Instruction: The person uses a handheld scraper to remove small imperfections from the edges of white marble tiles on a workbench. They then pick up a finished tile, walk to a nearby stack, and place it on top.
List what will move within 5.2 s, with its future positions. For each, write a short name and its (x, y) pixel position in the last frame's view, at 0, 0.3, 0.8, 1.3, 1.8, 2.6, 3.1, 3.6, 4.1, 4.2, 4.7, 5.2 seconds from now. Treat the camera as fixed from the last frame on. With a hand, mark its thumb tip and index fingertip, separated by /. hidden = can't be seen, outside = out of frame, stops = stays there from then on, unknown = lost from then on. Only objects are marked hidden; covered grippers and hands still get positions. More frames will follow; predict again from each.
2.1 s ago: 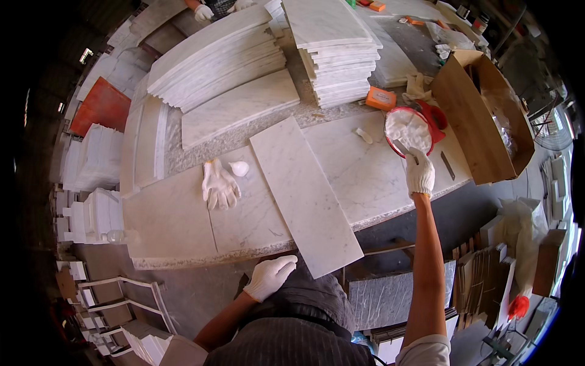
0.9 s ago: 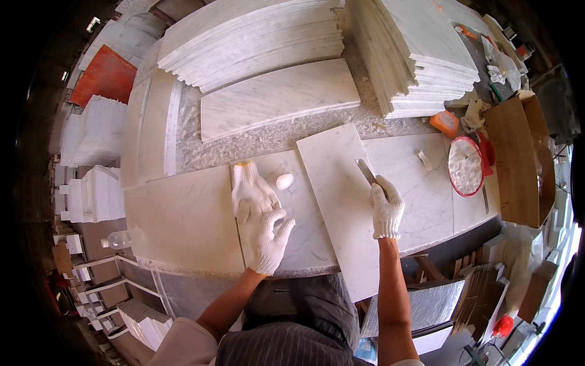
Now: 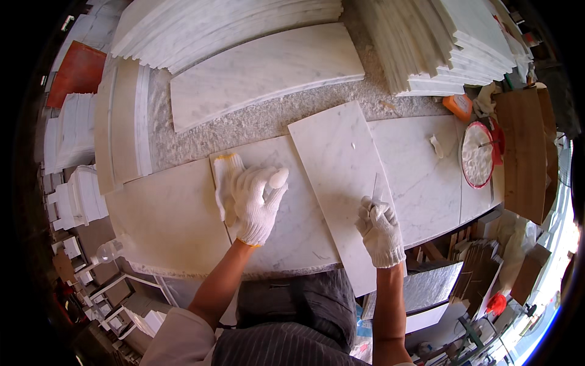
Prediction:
metal scraper blade: (375, 190) (373, 182) (362, 160) (357, 150) (362, 157) (364, 161) (367, 192) (366, 192) (367, 192) (367, 192) (467, 178) (463, 166)
small white glue bottle: (279, 178) (272, 184) (305, 221) (304, 222) (298, 218) (318, 153) (328, 142) (328, 142) (329, 142) (329, 142) (312, 141) (295, 183)
left hand: (283, 186)/(276, 172) (279, 190)/(274, 178) (313, 231)/(307, 215) (312, 230)/(303, 215) (308, 226)/(299, 209) (312, 159)/(310, 142) (316, 148)/(327, 134) (316, 147)/(326, 133) (316, 147)/(327, 132) (316, 147)/(327, 132) (305, 151)/(302, 132) (294, 190)/(286, 173)
right hand: (376, 208)/(375, 207) (380, 199)/(379, 178) (373, 180)/(371, 162) (366, 169)/(365, 154) (372, 175)/(368, 158) (375, 183)/(371, 165) (370, 212)/(372, 197) (369, 211)/(373, 198) (369, 210)/(374, 196) (370, 210)/(375, 195) (466, 190)/(472, 182) (468, 174)/(469, 166)

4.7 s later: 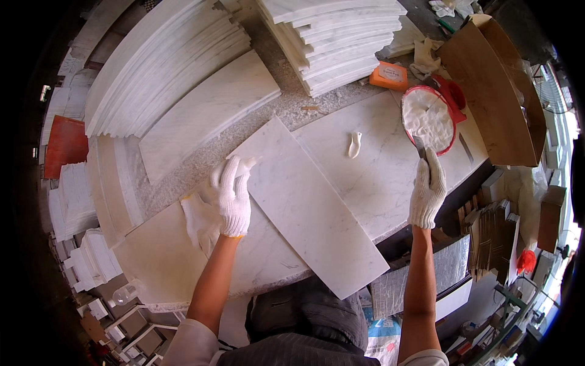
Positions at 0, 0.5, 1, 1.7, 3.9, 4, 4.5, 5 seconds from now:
metal scraper blade: (421, 149) (416, 138) (415, 135) (390, 150) (275, 175) (278, 181) (298, 196) (297, 197)
small white glue bottle: (245, 165) (240, 204) (244, 211) (235, 215) (248, 214) (249, 214) (251, 193) (252, 190)
left hand: (245, 175)/(236, 160) (244, 210)/(233, 198) (248, 215)/(237, 203) (244, 220)/(231, 212) (255, 221)/(243, 213) (256, 219)/(245, 211) (248, 203)/(238, 190) (246, 202)/(242, 187)
right hand: (424, 162)/(429, 151) (423, 144)/(423, 136) (422, 142)/(424, 134) (395, 159)/(396, 146) (290, 188)/(284, 174) (294, 193)/(287, 179) (308, 211)/(303, 197) (307, 211)/(303, 197)

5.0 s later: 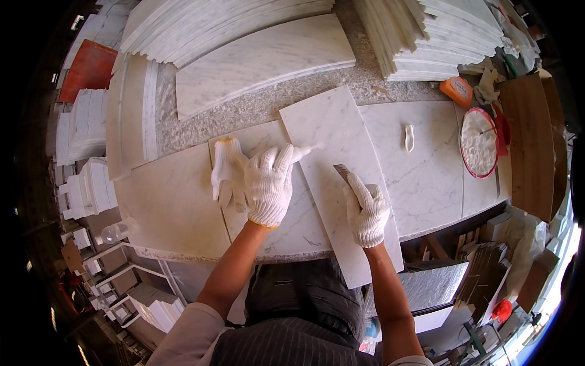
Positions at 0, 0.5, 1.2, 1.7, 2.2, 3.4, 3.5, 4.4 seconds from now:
metal scraper blade: (344, 174) (344, 173) (344, 173) (430, 176) (469, 155) (394, 133) (374, 124) (358, 110)
small white glue bottle: (298, 153) (299, 153) (300, 152) (279, 153) (277, 161) (291, 164) (291, 167) (281, 166)
left hand: (288, 164)/(290, 147) (288, 165)/(292, 147) (288, 162)/(294, 149) (282, 163)/(271, 146) (284, 171)/(272, 154) (302, 175)/(289, 158) (304, 179)/(291, 161) (292, 177)/(278, 158)
right hand: (348, 190)/(351, 175) (349, 190)/(351, 175) (352, 191)/(353, 177) (426, 182)/(436, 169) (472, 164)/(472, 153) (400, 145)/(403, 131) (382, 135)/(384, 123) (363, 122)/(368, 107)

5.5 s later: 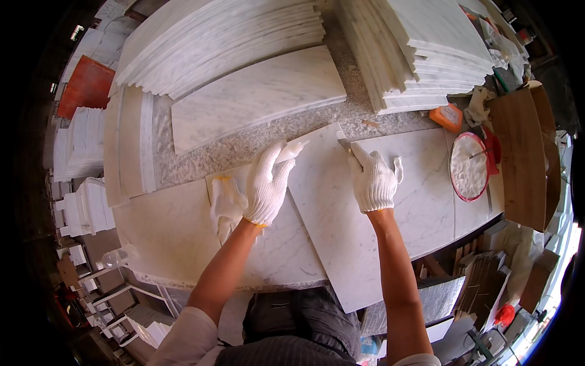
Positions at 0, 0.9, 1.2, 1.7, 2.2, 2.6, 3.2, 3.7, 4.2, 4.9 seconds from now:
metal scraper blade: (347, 147) (356, 183) (357, 183) (356, 183) (358, 182) (360, 184) (368, 225) (350, 177) (345, 169) (345, 166)
small white glue bottle: (290, 151) (317, 137) (317, 136) (318, 136) (315, 137) (263, 171) (254, 186) stops
left hand: (290, 162)/(282, 147) (304, 144)/(311, 128) (307, 144)/(311, 128) (306, 144)/(311, 128) (305, 143)/(308, 129) (270, 178)/(258, 168) (267, 214)/(246, 201) (332, 243)/(332, 223) stops
right hand: (355, 160)/(354, 145) (360, 201)/(365, 183) (359, 200)/(365, 183) (358, 200)/(366, 183) (360, 199)/(367, 182) (363, 199)/(372, 182) (373, 236)/(373, 228) (351, 197)/(358, 174) (344, 187)/(349, 161) (346, 184)/(349, 158)

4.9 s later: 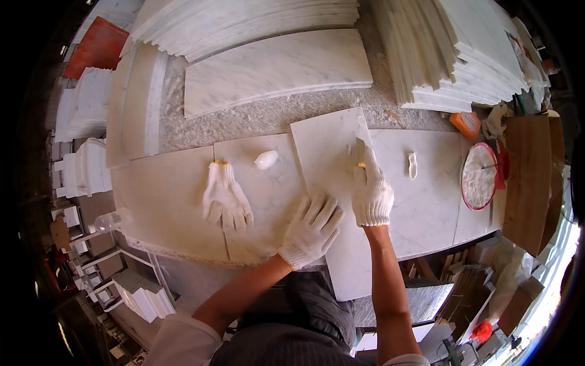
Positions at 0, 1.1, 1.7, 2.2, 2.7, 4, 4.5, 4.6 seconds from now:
metal scraper blade: (361, 152) (342, 169) (320, 157) (318, 167) (390, 192) (387, 204) (398, 182) (402, 165)
right hand: (360, 170)/(366, 144) (343, 189)/(347, 161) (323, 179)/(326, 152) (330, 180)/(326, 156) (381, 212)/(399, 192) (372, 223)/(396, 205) (389, 201)/(387, 195) (392, 179)/(389, 176)

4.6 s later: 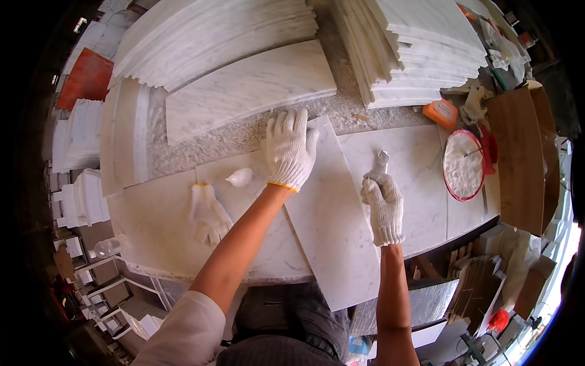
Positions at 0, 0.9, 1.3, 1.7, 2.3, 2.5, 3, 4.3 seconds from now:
metal scraper blade: (378, 167) (318, 117) (317, 118) (318, 125) (315, 134) (319, 118) (314, 128) (315, 128)
left hand: (313, 128)/(303, 110) (314, 173)/(310, 156) stops
right hand: (369, 183)/(365, 180) (338, 119)/(330, 111) (340, 123)/(329, 113) (342, 132)/(330, 121) (342, 136)/(331, 125) (341, 121)/(331, 113) (342, 133)/(330, 123) (344, 129)/(331, 120)

